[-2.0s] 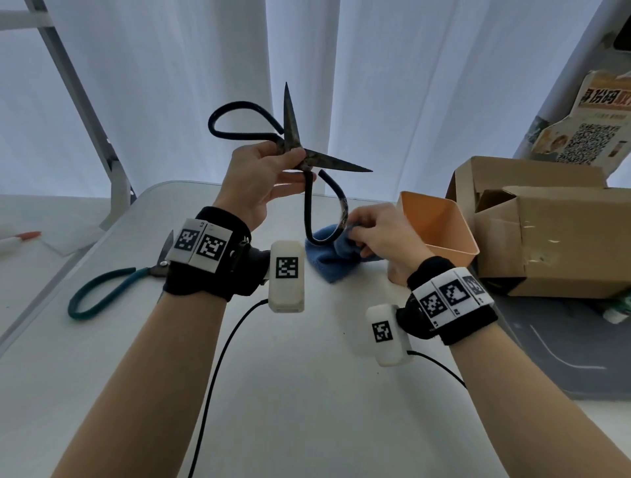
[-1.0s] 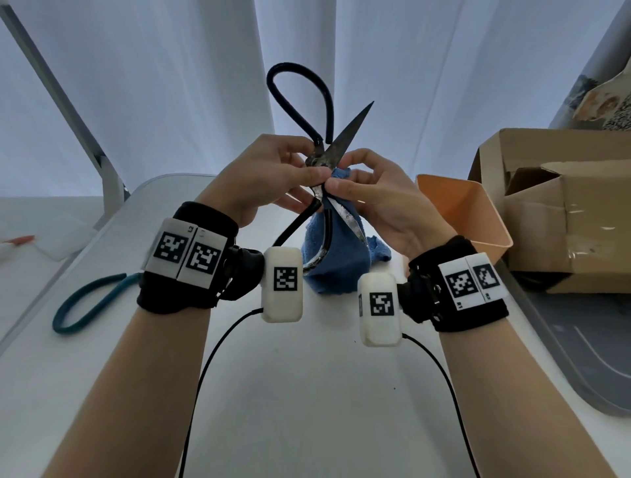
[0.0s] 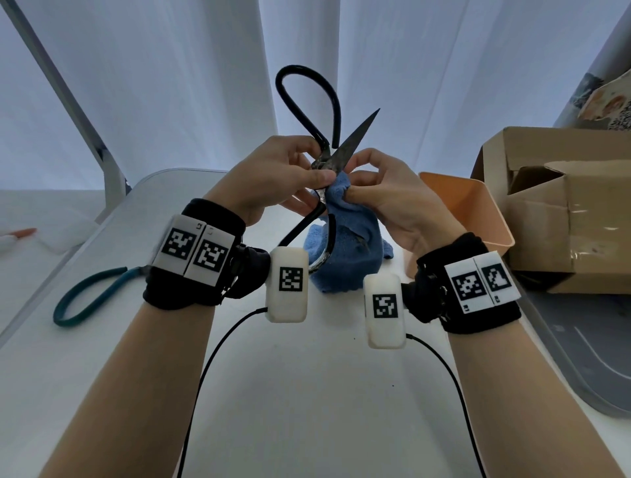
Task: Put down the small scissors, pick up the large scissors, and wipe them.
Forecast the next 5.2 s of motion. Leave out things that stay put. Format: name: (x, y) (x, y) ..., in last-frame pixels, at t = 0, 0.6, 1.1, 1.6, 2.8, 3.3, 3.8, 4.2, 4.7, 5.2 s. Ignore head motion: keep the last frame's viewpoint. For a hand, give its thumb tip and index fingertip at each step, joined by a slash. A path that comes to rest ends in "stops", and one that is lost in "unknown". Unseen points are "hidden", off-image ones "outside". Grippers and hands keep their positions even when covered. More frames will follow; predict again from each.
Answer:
left hand: (334, 174)/(329, 173) (336, 173)/(331, 171) (338, 171)/(334, 167) (340, 169)/(337, 166) (338, 164)/(339, 167) (340, 165)/(341, 164) (340, 166)/(338, 162) (341, 168)/(337, 164) (339, 163)/(333, 160) (338, 163)/(332, 160)
right hand: (339, 194)/(342, 172) (338, 191)/(341, 169) (336, 188)/(340, 168) (336, 188)/(339, 165) (337, 185)/(338, 167) (341, 181)/(343, 163) (348, 183)/(353, 160) (349, 187)/(349, 161) (345, 182)/(348, 161) (350, 186)/(345, 159)

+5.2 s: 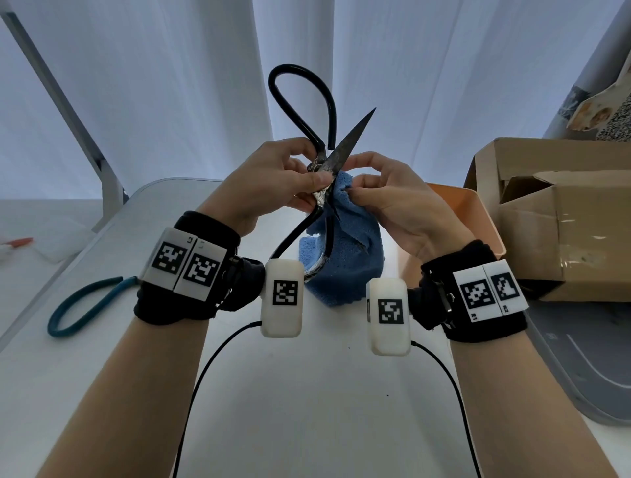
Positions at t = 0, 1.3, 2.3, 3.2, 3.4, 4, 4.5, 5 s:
large black-handled scissors: (324, 169) (332, 168) (337, 171) (333, 168) (329, 165) stops
blue cloth: (348, 243) (351, 247) (356, 254) (352, 254) stops
left hand: (332, 175)/(326, 171) (336, 171)/(332, 169) (343, 170)/(340, 175) (337, 168)/(333, 168) (336, 167)/(331, 165) stops
right hand: (343, 196)/(339, 170) (350, 204)/(341, 176) (347, 199)/(328, 170) (346, 201)/(340, 174) (348, 195)/(346, 169) (343, 194)/(352, 172) (345, 203)/(342, 170) (354, 196)/(345, 169)

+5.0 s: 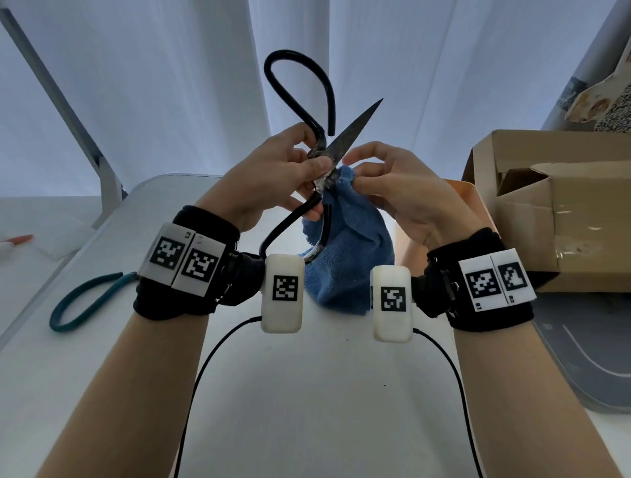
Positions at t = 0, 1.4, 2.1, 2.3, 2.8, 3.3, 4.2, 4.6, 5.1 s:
blue cloth: (348, 244) (341, 247) (341, 247) (340, 247) stops
right hand: (351, 190)/(342, 163) (340, 197)/(336, 170) (337, 195)/(337, 165) (338, 197)/(333, 165) (336, 178)/(336, 170) (344, 184)/(342, 161) (334, 194)/(337, 168) (327, 191)/(339, 172) (332, 201)/(339, 176)

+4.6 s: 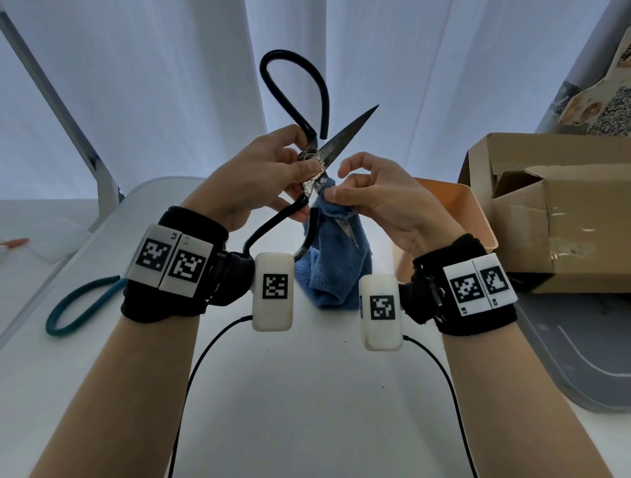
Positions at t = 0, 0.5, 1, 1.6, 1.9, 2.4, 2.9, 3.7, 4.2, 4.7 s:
large black-handled scissors: (314, 162) (309, 162) (303, 158) (305, 158) (306, 157) (302, 156) (300, 156) (297, 156) (318, 166) (315, 165)
left hand: (319, 163)/(315, 163) (315, 162)/(310, 161) (310, 158)/(306, 158) (311, 155)/(308, 156) (313, 155)/(308, 157) (309, 154)/(304, 154) (307, 152)/(301, 154) (303, 154)/(298, 155) (322, 164)/(318, 164) (320, 163)/(315, 163)
right hand: (325, 194)/(336, 175) (330, 203)/(336, 179) (328, 203)/(339, 183) (326, 203)/(342, 187) (327, 206)/(344, 189) (327, 204)/(340, 187) (326, 204)/(340, 188) (333, 209)/(335, 190) (324, 188)/(335, 175) (323, 195)/(343, 178)

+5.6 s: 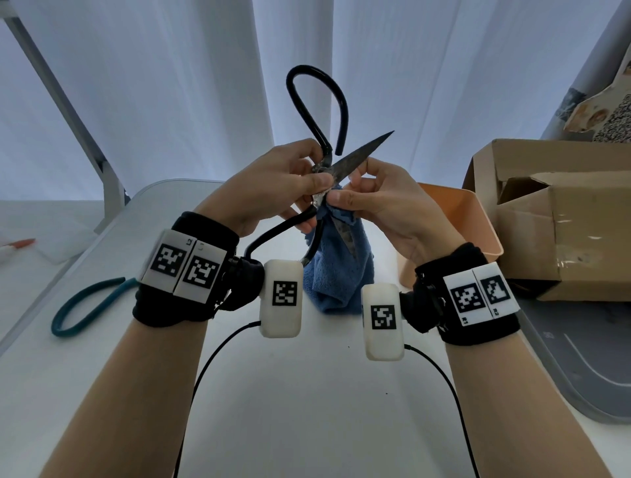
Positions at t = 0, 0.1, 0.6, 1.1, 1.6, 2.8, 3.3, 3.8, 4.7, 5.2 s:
large black-handled scissors: (324, 176) (319, 171) (314, 168) (312, 162) (310, 164) (306, 164) (301, 162) (302, 159) (266, 133) (317, 149)
blue cloth: (338, 254) (337, 254) (335, 254) (335, 254) (335, 255) (336, 257) (335, 259) (337, 254) (345, 236) (335, 243)
left hand: (330, 175)/(325, 175) (323, 168)/(319, 169) (321, 166)/(315, 166) (316, 160)/(311, 162) (315, 161)/(311, 163) (309, 161)/(307, 164) (305, 159)/(301, 163) (305, 157)/(301, 159) (266, 124)/(268, 131) (323, 142)/(322, 155)
right hand: (329, 198)/(348, 184) (328, 199)/(351, 186) (327, 202)/(351, 189) (325, 204)/(349, 192) (325, 202)/(347, 194) (322, 206)/(343, 198) (325, 212)/(345, 202) (338, 202)/(365, 188) (374, 167)/(368, 158) (347, 167)/(350, 157)

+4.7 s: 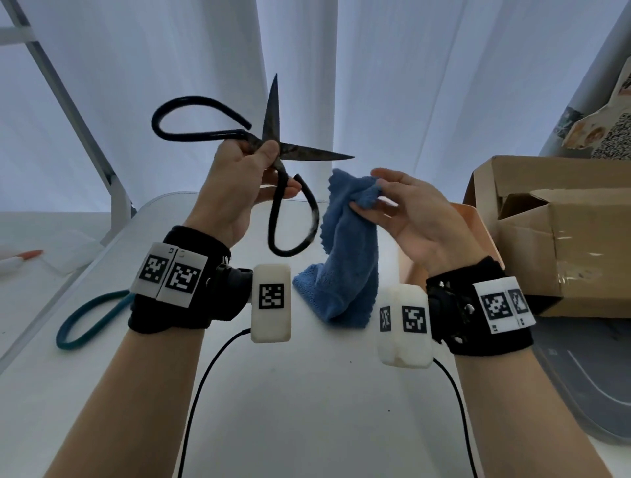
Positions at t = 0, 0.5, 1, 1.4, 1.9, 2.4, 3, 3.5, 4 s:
large black-handled scissors: (271, 151) (320, 166) (329, 168) (330, 169) (325, 167) (327, 165) (329, 166) (312, 160) (315, 162)
left hand: (272, 142)/(273, 149) (326, 160)/(325, 172) (334, 166)/(330, 174) (337, 169)/(331, 174) (331, 165)/(326, 174) (333, 164)/(327, 173) (335, 164)/(329, 173) (319, 158)/(315, 167) (320, 160)/(316, 168)
right hand: (375, 184)/(370, 175) (350, 184)/(352, 174) (348, 189)/(347, 185) (351, 187)/(351, 183) (349, 187)/(353, 183) (354, 185)/(358, 182) (353, 185)/(355, 182) (355, 181)/(360, 176) (356, 181)/(362, 175)

